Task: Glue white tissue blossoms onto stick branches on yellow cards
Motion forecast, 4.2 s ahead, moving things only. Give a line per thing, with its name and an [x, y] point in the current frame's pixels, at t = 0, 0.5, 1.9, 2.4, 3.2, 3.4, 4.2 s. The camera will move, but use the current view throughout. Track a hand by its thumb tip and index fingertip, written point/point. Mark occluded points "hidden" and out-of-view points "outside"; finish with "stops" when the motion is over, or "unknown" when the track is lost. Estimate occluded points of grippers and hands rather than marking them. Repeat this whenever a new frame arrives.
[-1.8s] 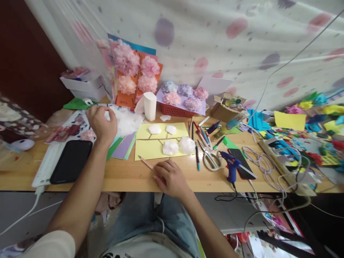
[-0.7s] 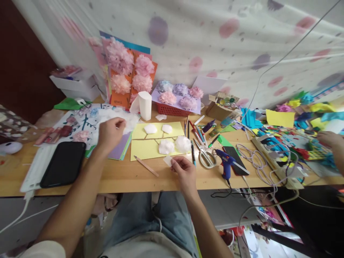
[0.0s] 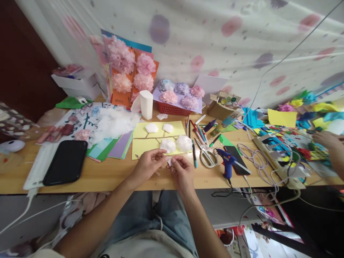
small white tissue piece: [170, 163] [166, 162] [168, 176] [171, 184] [173, 171] [173, 173] [168, 178]
left hand: [169, 158]/[168, 153] [167, 161]/[164, 162] [163, 171]/[167, 175] [166, 176]/[170, 183] [173, 170]/[171, 168] [173, 173]/[171, 170] [165, 173]/[168, 175]
right hand: [172, 159]/[173, 160] [169, 162]/[170, 162] [169, 172]/[166, 170] [170, 180]/[169, 177] [173, 170]/[172, 166] [171, 172]/[171, 169] [167, 175]/[167, 172]

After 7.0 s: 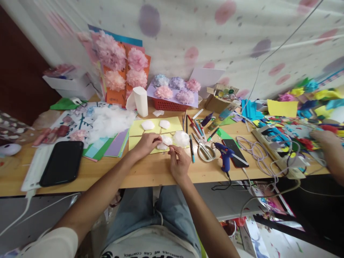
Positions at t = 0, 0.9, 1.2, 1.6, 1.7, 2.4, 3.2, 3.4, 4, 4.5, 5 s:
wooden pencil: [171, 148] [172, 147] [171, 148] [171, 148] [172, 151] [172, 149] [172, 149] [171, 146] [176, 149] [181, 148] [178, 146]
left hand: [161, 141]/[162, 144] [160, 140]/[162, 142] [155, 134]/[159, 136] [151, 135]/[155, 135] [151, 136]/[156, 136] [152, 136]/[156, 137] [151, 136]/[155, 137] [151, 136]/[156, 137] [152, 138]/[155, 138] [155, 151]/[153, 139] [159, 150]/[155, 139]
right hand: [173, 149]/[168, 148] [172, 149]/[168, 148] [172, 149]/[168, 149] [172, 150]/[168, 150] [173, 152]/[168, 151] [173, 150]/[169, 149] [171, 148]/[168, 146] [171, 147]/[168, 144] [176, 149]/[172, 148] [180, 147]/[174, 149] [177, 146]/[174, 142]

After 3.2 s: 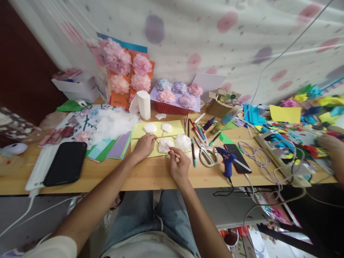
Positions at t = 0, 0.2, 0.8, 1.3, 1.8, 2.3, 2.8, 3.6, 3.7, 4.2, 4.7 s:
wooden pencil: [174, 152] [173, 149] [178, 153] [182, 152] [180, 150] [180, 152] [180, 153] [160, 166] stops
left hand: [153, 139]/[157, 140] [153, 139]/[158, 140] [153, 141]/[157, 141] [157, 154]/[155, 142] [160, 153]/[157, 142] [162, 153]/[157, 142] [162, 153]/[156, 142] [150, 150]/[151, 143] [148, 148]/[151, 142] [141, 149]/[143, 143] [144, 163]/[144, 153]
right hand: [172, 151]/[169, 149] [173, 151]/[170, 147] [178, 153]/[173, 152] [182, 151]/[176, 153] [178, 149]/[176, 146] [179, 151]/[175, 149] [178, 152]/[175, 150] [162, 179]/[160, 168] [166, 174]/[164, 167] [229, 184]/[243, 182] [220, 161]/[223, 164]

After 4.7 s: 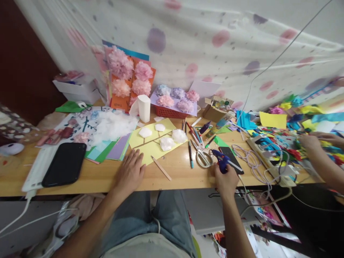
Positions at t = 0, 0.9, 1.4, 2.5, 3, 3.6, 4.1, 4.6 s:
blue hot glue gun: [221, 160] [182, 158] [176, 153] stops
left hand: [144, 165]/[143, 155] [145, 165]/[143, 155] [145, 165]/[144, 155] [197, 176]/[198, 171] [193, 173]/[196, 173] [193, 173]/[195, 175] stops
right hand: [216, 163]/[218, 166] [180, 163]/[179, 164] [176, 158]/[174, 157] unknown

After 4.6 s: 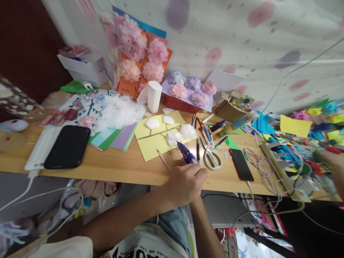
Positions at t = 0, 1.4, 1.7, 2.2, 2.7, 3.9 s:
left hand: [203, 175]/[203, 180] [200, 175]/[201, 178] [197, 173]/[200, 177] [198, 174]/[201, 177] [198, 175]/[201, 179] [197, 169]/[196, 176]
right hand: [191, 166]/[189, 165] [188, 164]/[186, 163] [186, 164]/[184, 164] [189, 163]/[187, 163] [188, 164]/[184, 162] [188, 168]/[180, 162]

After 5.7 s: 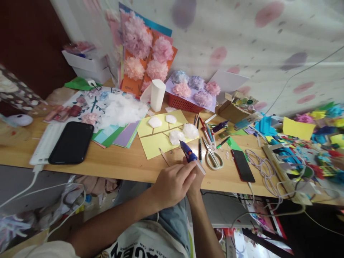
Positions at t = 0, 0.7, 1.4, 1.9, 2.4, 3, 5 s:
blue hot glue gun: [189, 153] [191, 155] [197, 162] [242, 163] [239, 162] [236, 161] [239, 151]
left hand: [194, 175]/[198, 163] [166, 165]/[168, 167] [166, 165]/[164, 173] [165, 166]/[166, 170] [168, 165]/[163, 174] [167, 167]/[163, 176] [168, 167]/[165, 174]
right hand: [188, 159]/[184, 162] [188, 159]/[186, 159] [194, 165]/[193, 167] [237, 165]/[237, 165] [234, 164]/[233, 165] [231, 163]/[231, 163] [234, 155]/[233, 156]

